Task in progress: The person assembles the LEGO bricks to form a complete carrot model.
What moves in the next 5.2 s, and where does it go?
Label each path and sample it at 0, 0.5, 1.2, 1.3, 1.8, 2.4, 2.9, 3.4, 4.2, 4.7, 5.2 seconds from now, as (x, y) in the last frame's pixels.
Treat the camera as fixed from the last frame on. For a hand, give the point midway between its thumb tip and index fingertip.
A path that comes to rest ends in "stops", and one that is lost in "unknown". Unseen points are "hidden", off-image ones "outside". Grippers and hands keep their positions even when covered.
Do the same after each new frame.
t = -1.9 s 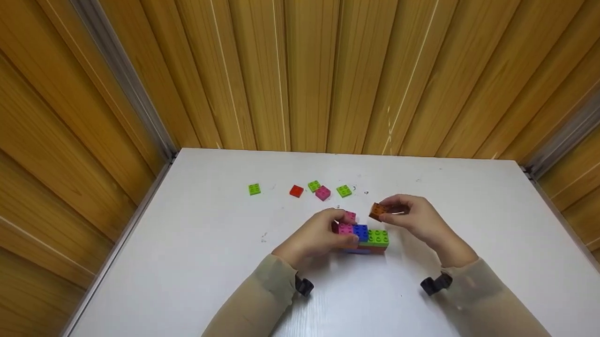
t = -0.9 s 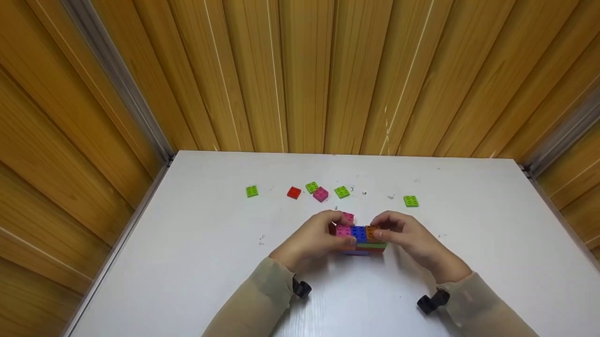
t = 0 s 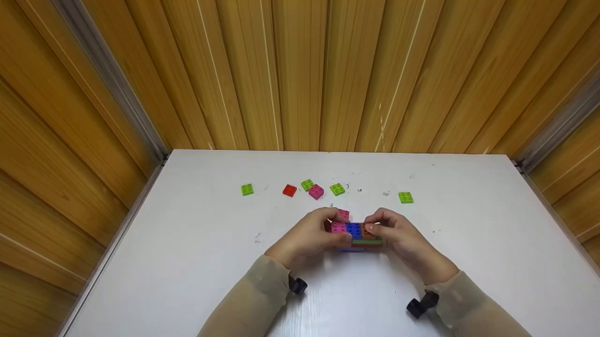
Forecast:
pink LEGO brick: (343, 215) (343, 215) (343, 215) (343, 215) (343, 215) (342, 216) (336, 211) (328, 206) (343, 219) (344, 225) (345, 225)
left hand: (356, 235) (356, 235) (356, 237) (356, 238) (346, 213) (346, 219) (342, 215) (333, 209) (345, 224) (351, 231) (352, 228)
right hand: (370, 229) (370, 230) (375, 234) (376, 239) stops

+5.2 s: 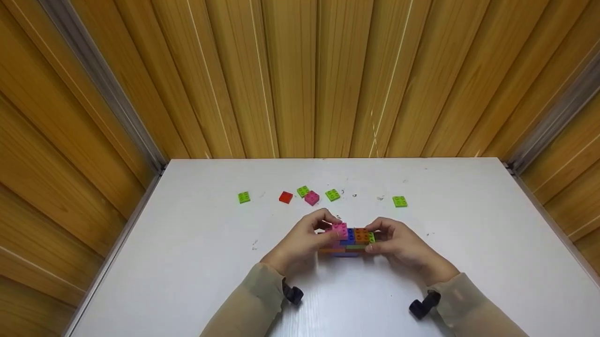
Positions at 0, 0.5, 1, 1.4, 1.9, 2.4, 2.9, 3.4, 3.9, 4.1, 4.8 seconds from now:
pink LEGO brick: (312, 198) (312, 198) (312, 198) (312, 198) (312, 198) (312, 198) (315, 198) (320, 199) (328, 193) (335, 195) (357, 218)
right hand: (371, 246) (371, 246) (371, 246) (372, 230) (350, 189) (325, 190) (326, 202) (329, 201) (337, 196) (345, 199) (367, 221)

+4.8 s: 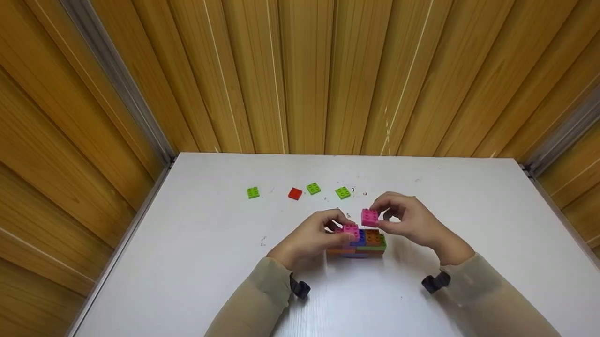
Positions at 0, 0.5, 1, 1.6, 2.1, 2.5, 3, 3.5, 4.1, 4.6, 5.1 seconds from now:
pink LEGO brick: (369, 217) (367, 231) stops
left hand: (359, 237) (358, 237) (359, 237) (359, 236) (359, 236) (358, 236) (358, 236) (333, 211) (259, 191) (252, 194) (256, 197)
right hand: (379, 220) (376, 235) stops

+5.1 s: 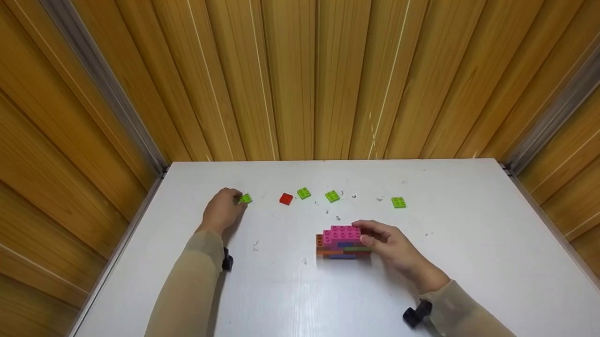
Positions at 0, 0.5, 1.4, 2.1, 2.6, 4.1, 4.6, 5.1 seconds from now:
lime green LEGO plate: (246, 198) (258, 197) (314, 210) (330, 229) stops
left hand: (248, 203) (261, 202) (321, 215) (338, 233) (340, 235) (337, 242) stops
right hand: (361, 235) (361, 234) (361, 235) (361, 235) (361, 235) (361, 235) (382, 210) (403, 198)

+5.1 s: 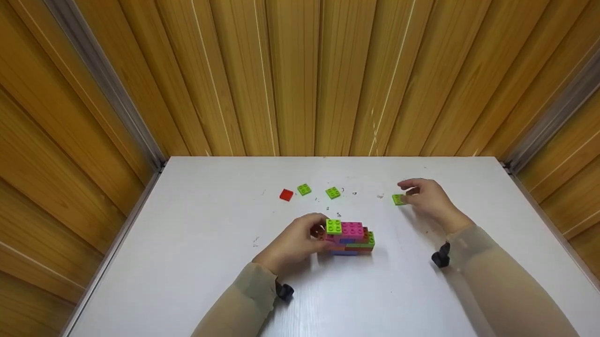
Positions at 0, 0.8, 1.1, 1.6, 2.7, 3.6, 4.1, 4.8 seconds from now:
lime green LEGO plate: (399, 199) (397, 200) (391, 203) (385, 209) (364, 226) stops
right hand: (404, 195) (400, 204) (395, 207) (389, 213) (365, 232) (363, 227) stops

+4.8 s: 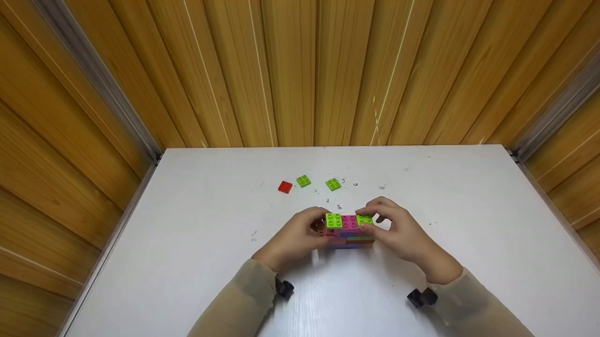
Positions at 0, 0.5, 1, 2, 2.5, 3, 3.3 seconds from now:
red LEGO plate: (285, 186) (285, 186) (285, 186) (285, 186) (285, 186) (289, 189) (301, 192)
left hand: (343, 232) (342, 232) (340, 233) (292, 187) (291, 189) (297, 192) (309, 196)

